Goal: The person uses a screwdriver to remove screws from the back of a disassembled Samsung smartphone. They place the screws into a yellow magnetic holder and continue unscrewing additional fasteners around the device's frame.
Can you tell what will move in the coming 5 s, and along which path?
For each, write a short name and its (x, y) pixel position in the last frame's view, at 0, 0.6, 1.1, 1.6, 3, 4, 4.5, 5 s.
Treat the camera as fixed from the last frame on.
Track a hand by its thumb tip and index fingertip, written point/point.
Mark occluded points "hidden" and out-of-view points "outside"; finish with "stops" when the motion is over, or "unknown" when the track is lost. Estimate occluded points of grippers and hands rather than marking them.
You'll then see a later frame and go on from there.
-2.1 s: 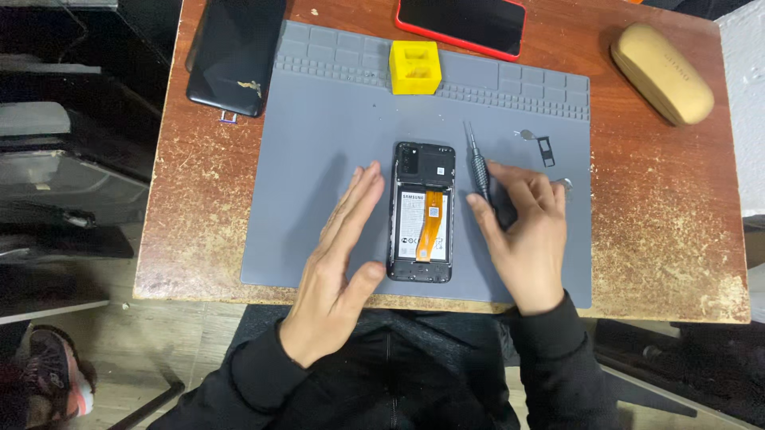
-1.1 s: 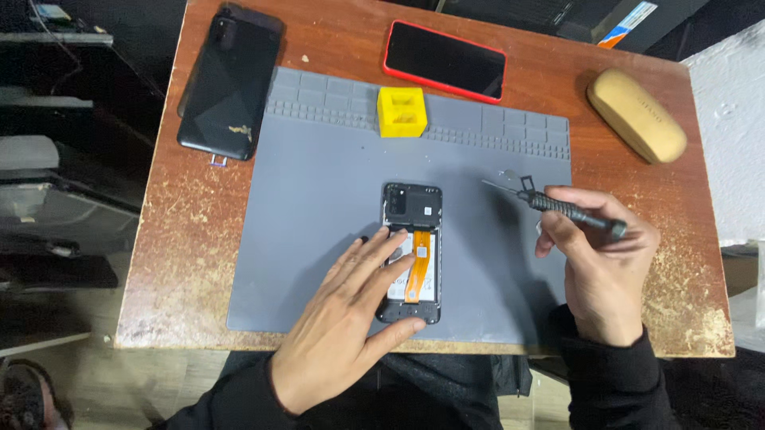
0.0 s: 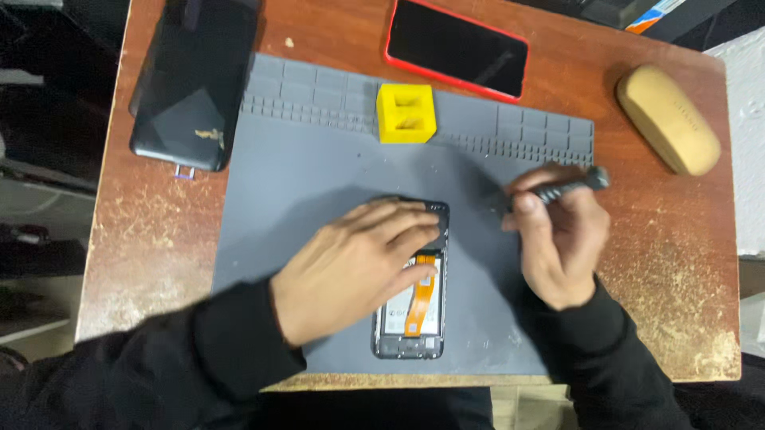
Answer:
black precision screwdriver: (555, 191) (512, 349) (511, 351) (507, 354) (494, 345) (499, 361) (496, 357) (504, 350)
left hand: (435, 279)/(437, 234) (433, 258)/(432, 230) stops
right hand: (523, 197)/(513, 195) (488, 351)/(492, 333) (487, 350)/(501, 341) (478, 352)/(483, 327) (468, 350)/(484, 330) (463, 352)/(476, 335) (467, 355)/(485, 336) (486, 353)/(492, 331)

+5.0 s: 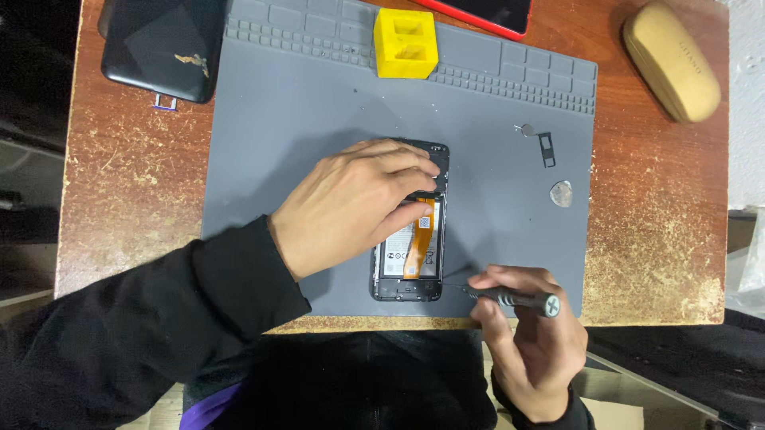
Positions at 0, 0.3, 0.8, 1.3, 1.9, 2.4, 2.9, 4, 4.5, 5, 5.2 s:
black precision screwdriver: (507, 297) (501, 303) (499, 301) (500, 315) (506, 300) (510, 297) (532, 278) (518, 154) (486, 297) (467, 297) (465, 297)
left hand: (429, 210)/(428, 187) (429, 211)/(427, 189) (429, 211)/(427, 188) (430, 211)/(428, 188) (429, 211)/(429, 188) (429, 211)/(429, 188) (432, 208)/(433, 187) (416, 126)/(419, 122) (424, 154)/(417, 148) stops
right hand: (488, 303)/(495, 281) (473, 306)/(499, 283) (483, 305)/(491, 290) (471, 307)/(483, 290) (487, 305)/(491, 282) (492, 304)/(502, 278) (513, 281)/(524, 258) (496, 162)/(509, 151) (467, 303)/(479, 288) (445, 299)/(458, 287) (445, 299)/(458, 287)

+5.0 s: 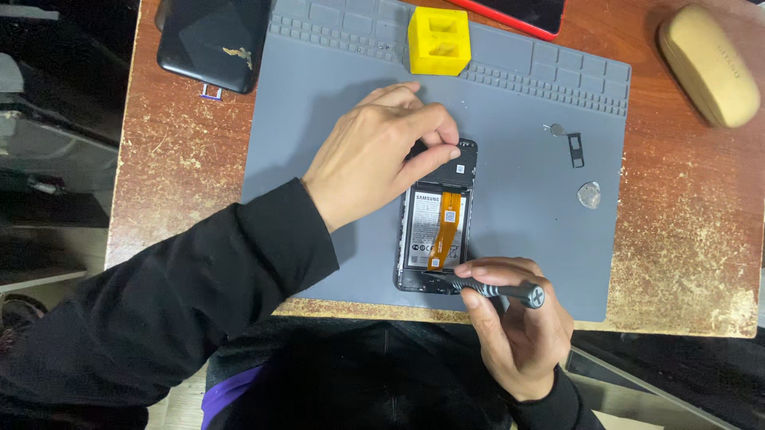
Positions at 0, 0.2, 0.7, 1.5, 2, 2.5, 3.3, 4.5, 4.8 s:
black precision screwdriver: (490, 289) (489, 289) (477, 293) (475, 288) (471, 285) (474, 300) (472, 287) (475, 280) (482, 279)
right hand: (468, 290)/(482, 279) (468, 290)/(482, 279) (459, 297)/(455, 279) (453, 294)/(462, 276) (458, 293)/(458, 273) (441, 300)/(453, 277) (446, 290)/(461, 269) (451, 288)/(462, 256) (456, 279)/(471, 258)

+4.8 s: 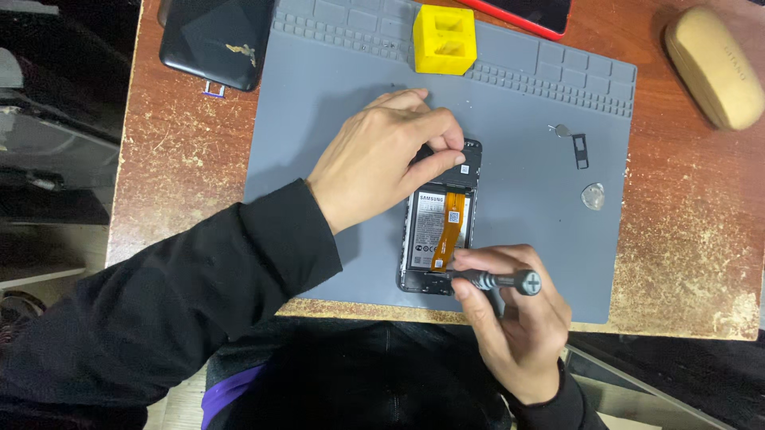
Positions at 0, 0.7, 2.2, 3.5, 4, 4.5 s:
black precision screwdriver: (488, 281) (501, 283) (501, 302) (498, 291) (495, 295) (494, 306)
right hand: (460, 280)/(477, 259) (473, 280)/(478, 263) (468, 304)/(481, 283) (476, 298)/(486, 275) (476, 301)/(487, 286) (461, 302)/(478, 284)

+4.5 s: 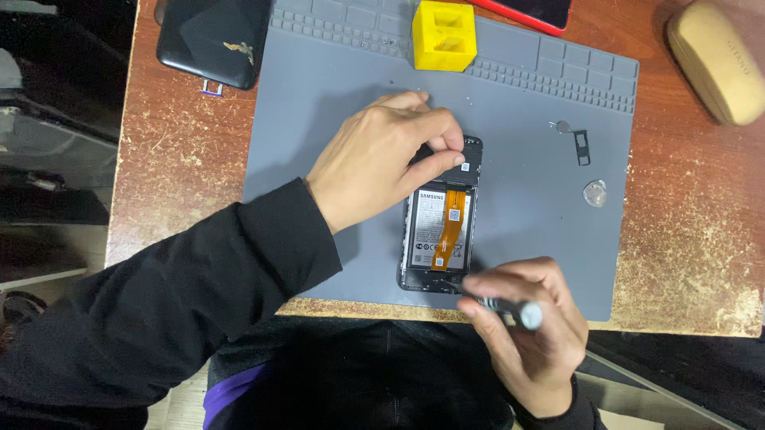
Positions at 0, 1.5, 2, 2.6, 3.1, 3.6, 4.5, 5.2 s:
black precision screwdriver: (495, 305) (510, 301) (542, 289) (536, 117) (560, 194) (509, 288) (507, 289) (534, 124)
left hand: (455, 157)/(447, 153) (455, 155)/(446, 154) (460, 158)/(453, 154) (452, 128)/(456, 112) (447, 118)/(450, 111) (448, 128)/(446, 127) (447, 134)/(444, 133) (442, 112)/(447, 98)
right hand: (462, 301)/(478, 283) (474, 295)/(495, 283) (501, 284)/(517, 273) (512, 113)/(518, 106) (533, 186)/(525, 188) (478, 287)/(498, 275) (475, 287)/(486, 278) (510, 120)/(513, 118)

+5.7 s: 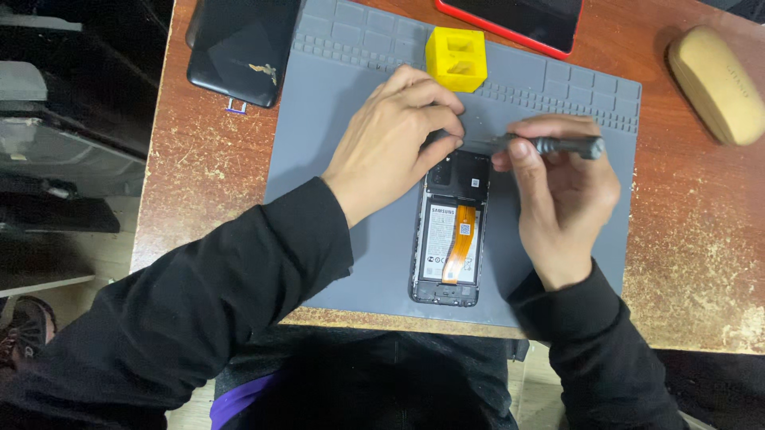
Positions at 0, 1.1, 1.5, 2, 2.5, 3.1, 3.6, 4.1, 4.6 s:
black precision screwdriver: (545, 145) (484, 299) (474, 294) (461, 288) (460, 303) (454, 307) (451, 307) (464, 290) (460, 293)
left hand: (458, 140)/(456, 137) (462, 156)/(447, 151) stops
right hand: (518, 142)/(522, 139) (455, 297)/(473, 284) (440, 301)/(462, 278) (448, 301)/(435, 274) (435, 311)/(427, 280) (432, 314)/(431, 288) (426, 314)/(426, 286) (437, 302)/(452, 271) (444, 303)/(445, 281)

